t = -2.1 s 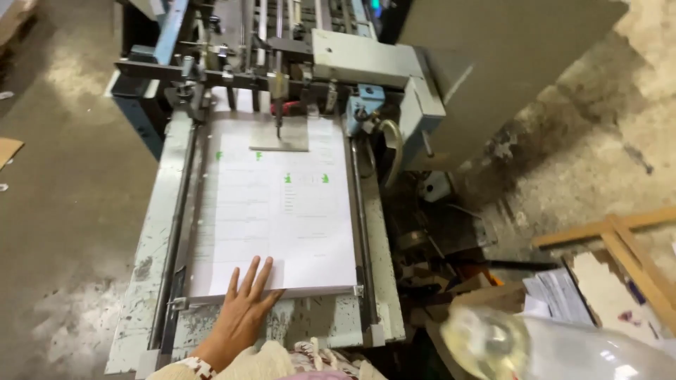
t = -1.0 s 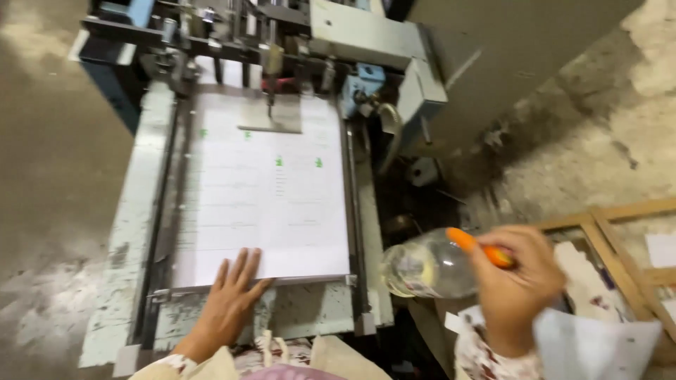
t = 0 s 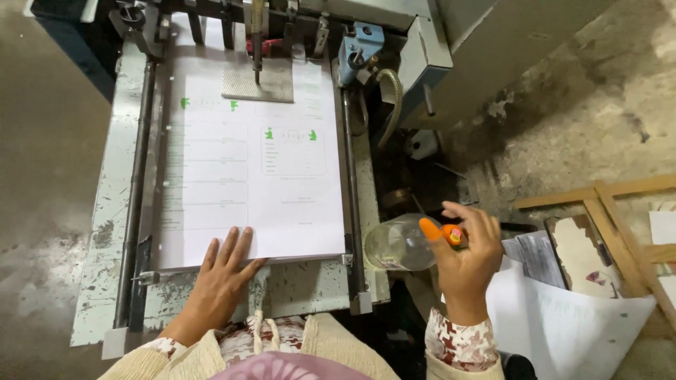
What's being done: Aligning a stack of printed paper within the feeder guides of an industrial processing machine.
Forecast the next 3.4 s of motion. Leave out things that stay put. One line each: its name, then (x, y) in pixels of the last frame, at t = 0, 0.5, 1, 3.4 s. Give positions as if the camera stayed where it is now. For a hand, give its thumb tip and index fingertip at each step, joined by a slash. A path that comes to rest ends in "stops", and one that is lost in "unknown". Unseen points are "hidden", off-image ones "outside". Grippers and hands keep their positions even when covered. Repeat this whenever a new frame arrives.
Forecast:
left hand: (215, 283)/(267, 255) (237, 283)/(268, 254) (138, 304)/(112, 246) (269, 247)/(267, 229)
right hand: (422, 224)/(446, 207) (280, 277)/(273, 253) (285, 274)/(273, 251) (280, 244)/(278, 239)

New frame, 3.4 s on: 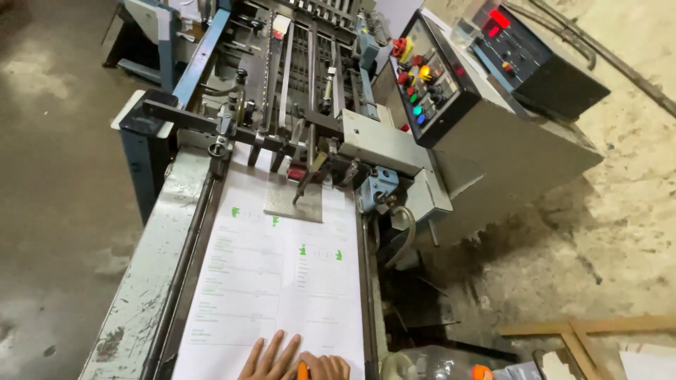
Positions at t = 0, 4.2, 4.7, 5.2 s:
left hand: (305, 368)/(309, 349) (186, 146)/(188, 163) (196, 154)/(199, 167) (270, 376)/(289, 358)

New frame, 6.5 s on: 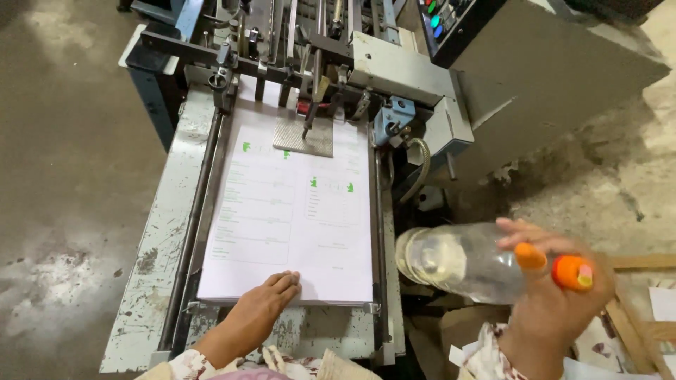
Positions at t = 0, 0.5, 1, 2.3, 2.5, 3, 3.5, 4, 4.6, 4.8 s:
clear plastic bottle with orange cap: (481, 262) (351, 211) (363, 214) (435, 288) (436, 290) (438, 289) (438, 289) (438, 289) (481, 288) (429, 259)
left hand: (254, 310)/(301, 285) (256, 307)/(299, 286) (257, 309)/(302, 285) (263, 309)/(303, 285) (271, 307)/(307, 284) (272, 317)/(317, 299) (280, 320)/(315, 298) (262, 321)/(308, 292) stops
right hand: (522, 241)/(525, 249) (349, 172)/(368, 180) (372, 218)/(404, 159) (459, 273)/(463, 275) (457, 275)/(463, 274) (351, 296)/(384, 259) (330, 284)/(374, 246) (452, 279)/(506, 274) (510, 264)/(535, 278) (458, 227)/(482, 231)

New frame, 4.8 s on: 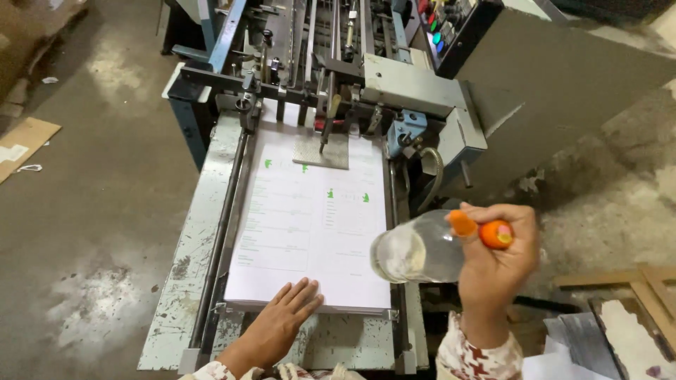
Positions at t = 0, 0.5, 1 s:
clear plastic bottle with orange cap: (433, 247) (362, 248) (354, 245)
left hand: (282, 322)/(325, 297) (281, 322)/(322, 299) (235, 327)/(265, 305)
right hand: (458, 216)/(481, 218) (368, 208)/(397, 189) (386, 267)/(440, 234)

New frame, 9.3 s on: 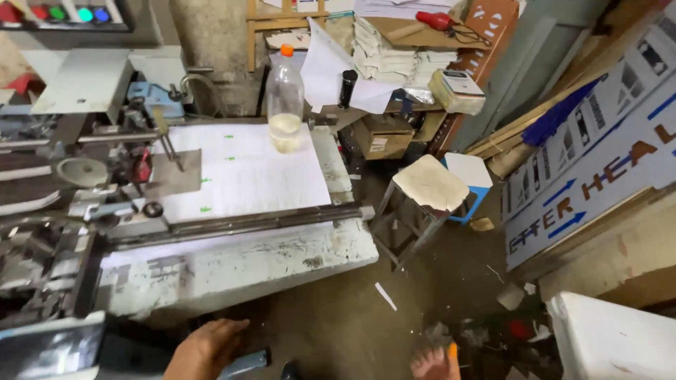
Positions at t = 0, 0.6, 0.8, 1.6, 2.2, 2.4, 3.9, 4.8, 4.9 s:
left hand: (239, 341)/(247, 322) (290, 193)/(291, 172) (303, 176)/(298, 157) (314, 165)/(301, 148) (314, 166)/(301, 148) (314, 168)/(302, 149) (318, 164)/(307, 145) (316, 173)/(304, 151) (316, 171)/(303, 155)
right hand: (452, 336)/(438, 351) (427, 192)/(418, 205) (413, 157)/(404, 169) (341, 135)/(339, 144) (361, 126)/(356, 134) (339, 131)/(334, 139) (340, 138)/(335, 142) (397, 149)/(393, 154) (402, 154)/(399, 159)

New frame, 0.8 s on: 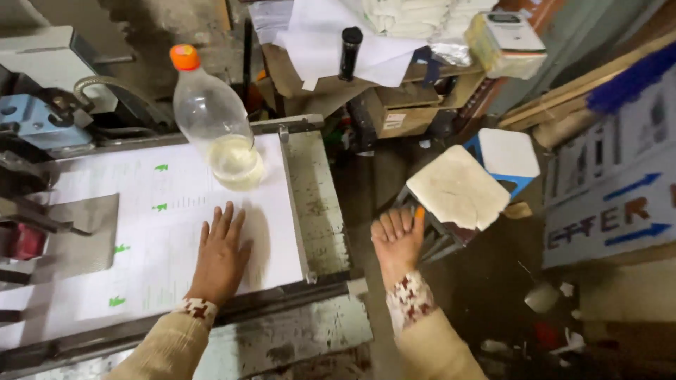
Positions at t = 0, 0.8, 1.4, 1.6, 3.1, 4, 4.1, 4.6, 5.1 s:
left hand: (250, 244)/(243, 214) (271, 220)/(252, 191) (273, 220)/(253, 190) (273, 223)/(255, 192) (277, 218)/(260, 188) (274, 232)/(253, 202) (275, 228)/(256, 202) (300, 225)/(284, 204) (292, 240)/(280, 206)
right hand: (424, 209)/(407, 231) (323, 148)/(319, 165) (352, 136)/(343, 151) (319, 146)/(310, 162) (318, 162)/(309, 170) (398, 194)/(392, 200) (408, 194)/(403, 200) (340, 100)/(313, 77) (173, 64)/(175, 53)

